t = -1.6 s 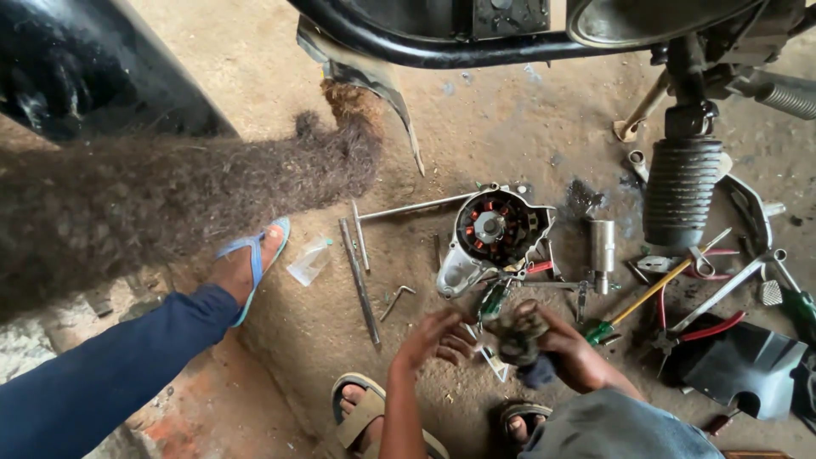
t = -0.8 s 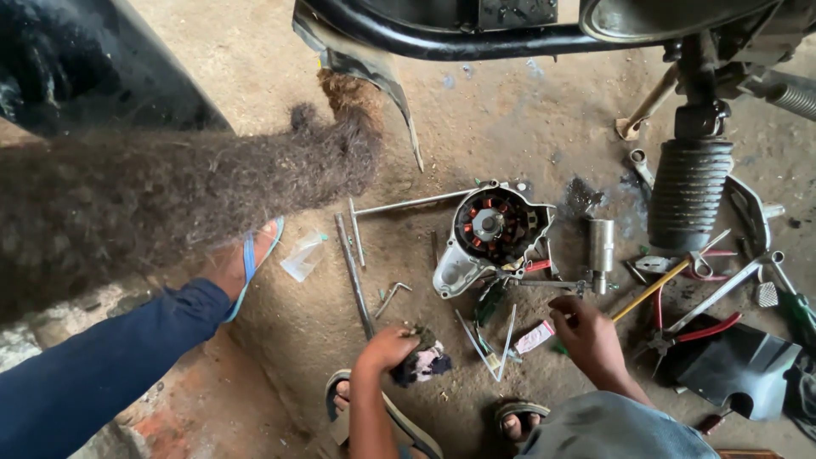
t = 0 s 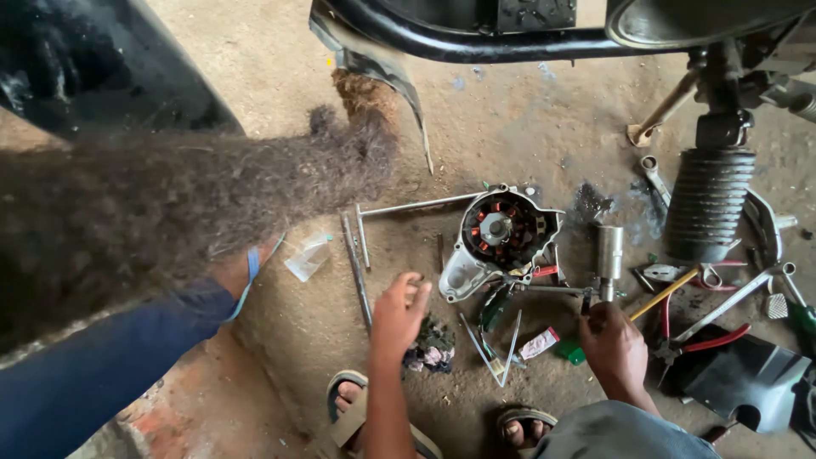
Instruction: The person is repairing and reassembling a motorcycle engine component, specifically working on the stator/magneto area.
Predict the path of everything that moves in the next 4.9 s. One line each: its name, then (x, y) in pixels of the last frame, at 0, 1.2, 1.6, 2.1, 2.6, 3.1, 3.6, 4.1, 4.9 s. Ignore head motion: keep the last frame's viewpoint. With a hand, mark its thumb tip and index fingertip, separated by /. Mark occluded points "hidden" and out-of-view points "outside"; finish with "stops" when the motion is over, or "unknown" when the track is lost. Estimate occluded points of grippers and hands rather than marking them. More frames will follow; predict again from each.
small dark scraper blade: (587, 303) (501, 186) (505, 178) (491, 179) (492, 180) (491, 177) (464, 204) (468, 205) (437, 255)
silver engine cover with stator coils: (498, 238) (491, 235) (491, 235) (488, 236) (485, 233) (488, 232) (482, 235) (483, 237) (493, 229)
left hand: (428, 286)/(417, 277) (450, 290)/(454, 279) (455, 290)/(448, 271) (454, 289)/(446, 267) (448, 284)/(440, 263) (448, 284)/(442, 263) (448, 284)/(440, 262) (451, 284)/(444, 263) (447, 282)/(439, 258)
right hand: (579, 318)/(592, 315) (499, 192)/(505, 193) (503, 183)/(508, 187) (491, 187)/(497, 189) (490, 188)/(495, 187) (489, 186)/(493, 186) (473, 204)/(475, 197) (471, 215)/(470, 206) (456, 254)/(456, 247)

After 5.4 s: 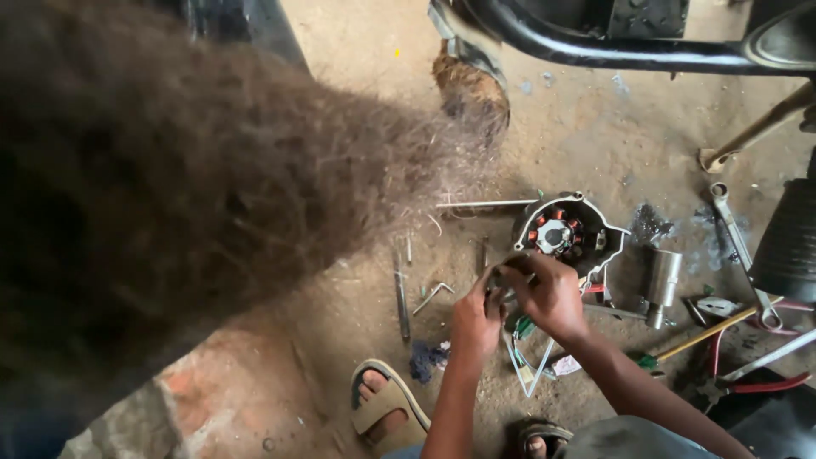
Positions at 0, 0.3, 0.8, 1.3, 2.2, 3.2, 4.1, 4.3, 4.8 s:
dirty pink and dark blue rag: (428, 360) (428, 360) (428, 360) (428, 360) (428, 360) (428, 360) (483, 372) (520, 365) (543, 381)
small dark scraper blade: (513, 261) (519, 259) (510, 265) (511, 262) (508, 251) (503, 274) (588, 345) (572, 366) (578, 360)
silver engine cover with stator coils: (557, 241) (559, 240) (554, 241) (558, 240) (556, 241) (561, 247) (577, 243) stops
left hand: (502, 289)/(496, 264) (500, 287)/(494, 264) (500, 289)/(494, 263) (502, 291)/(488, 273) (490, 291)/(484, 273) (499, 291)/(486, 273) (484, 371)/(474, 345) (517, 370)/(513, 354) (533, 364)/(535, 353)
right hand: (516, 262)/(517, 255) (518, 260)/(519, 254) (512, 266)/(511, 257) (503, 268)/(503, 262) (498, 261)/(498, 254) (507, 275)/(506, 265) (578, 349)/(572, 348) (552, 369)/(549, 368) (565, 362)/(567, 364)

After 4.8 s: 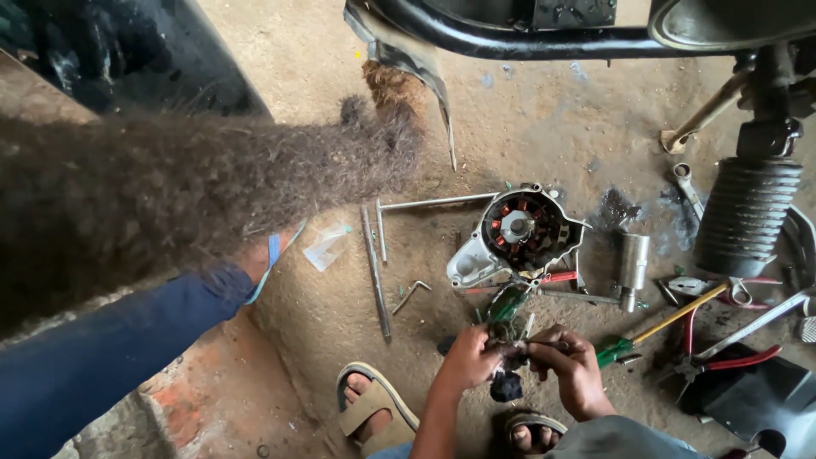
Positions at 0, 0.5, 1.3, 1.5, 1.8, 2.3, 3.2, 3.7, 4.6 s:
dirty pink and dark blue rag: (505, 367) (474, 351) (468, 369) stops
small dark scraper blade: (530, 344) (591, 323) (573, 313) stops
left hand: (506, 352)/(507, 341) (488, 336)/(479, 344) (421, 281)/(412, 277) (336, 263)/(308, 245) (66, 85)/outside outside/(52, 39) outside outside outside
right hand: (534, 347)/(536, 349) (593, 327)/(593, 327) (598, 324)/(605, 298) (703, 286)/(708, 276) (678, 176)/(677, 171) (699, 138)/(706, 136) (704, 112)/(710, 114) (667, 114)/(680, 130) (667, 106)/(680, 116)

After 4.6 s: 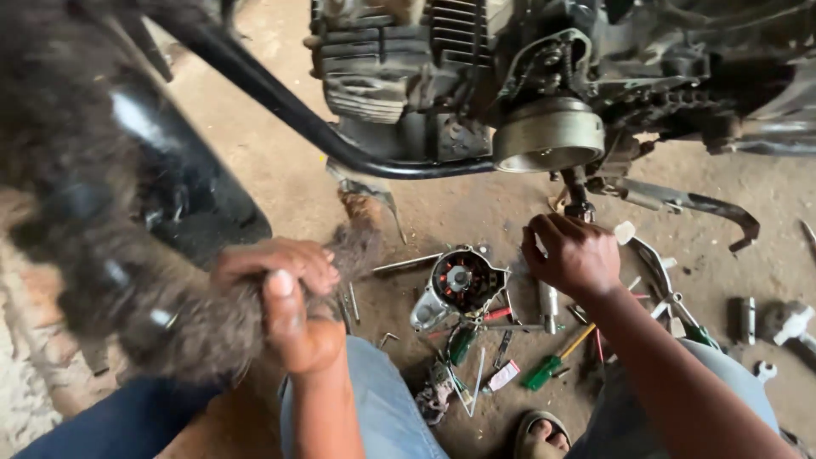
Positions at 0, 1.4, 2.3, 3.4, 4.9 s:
dirty pink and dark blue rag: (435, 389) (435, 389) (435, 389) (420, 436) (676, 396)
left hand: (283, 275)/(284, 269) (245, 259)/(280, 269) (260, 257)/(275, 245) (248, 257)/(293, 267) (520, 299)/(525, 282)
right hand: (531, 229)/(539, 234) (535, 228)/(543, 234) (533, 222)/(542, 230) (431, 428)/(422, 421) (704, 276)/(592, 261)

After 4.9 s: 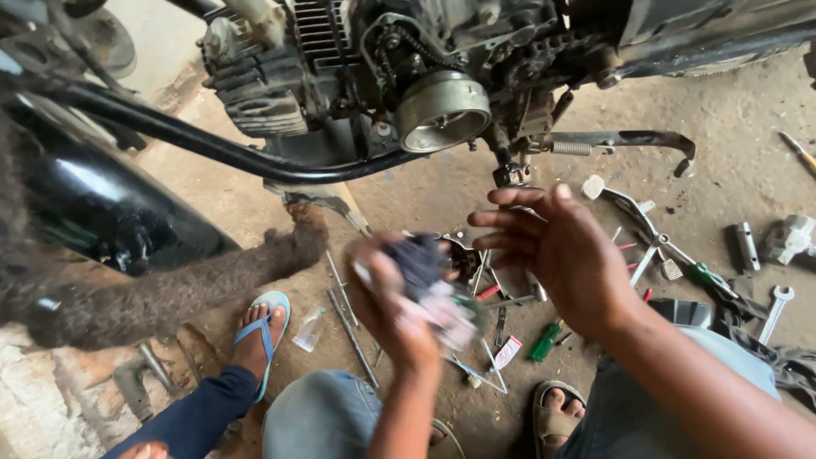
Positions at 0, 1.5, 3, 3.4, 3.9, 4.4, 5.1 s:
dirty pink and dark blue rag: (431, 288) (474, 283) (443, 358) (483, 269) (438, 335) (442, 299) (445, 279)
left hand: (401, 257)/(417, 243) (479, 271)/(475, 251) (349, 260)/(404, 181) (387, 264)/(436, 185) (332, 257)/(376, 179) (337, 248)/(390, 174) (335, 253)/(391, 176)
right hand: (554, 198)/(476, 211) (493, 223)/(436, 208) (435, 351)/(438, 324) (486, 255)/(482, 237) (425, 326)/(451, 300) (428, 291)/(432, 278) (433, 278)/(443, 268)

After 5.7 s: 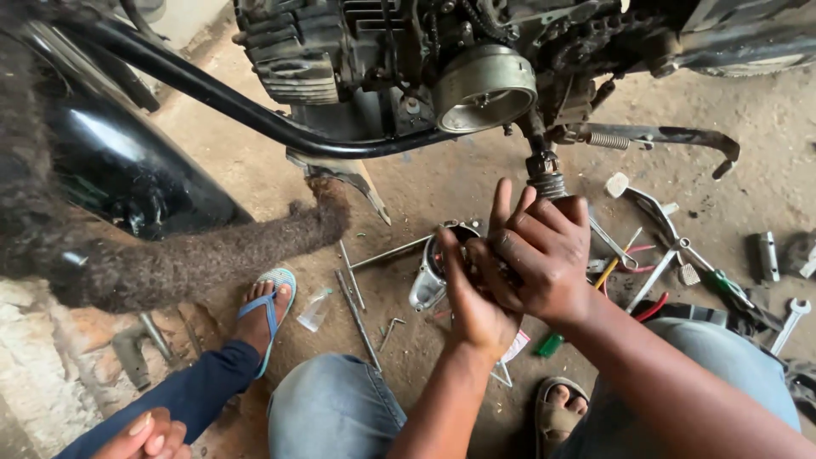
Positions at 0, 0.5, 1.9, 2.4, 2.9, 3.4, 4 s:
dirty pink and dark blue rag: (491, 265) (463, 336) (467, 297) (501, 221) (474, 232) (392, 225) (458, 242)
left hand: (424, 229)/(499, 175) (424, 212)/(498, 173) (396, 202)/(472, 149) (477, 204)/(528, 191) (446, 216)/(436, 182) (403, 207)/(382, 189) (482, 264)/(488, 233)
right hand: (470, 251)/(490, 250) (450, 334)/(452, 312) (452, 273)/(471, 270) (485, 210)/(471, 164) (587, 144)/(494, 117) (543, 193)/(449, 187) (500, 194)/(434, 185)

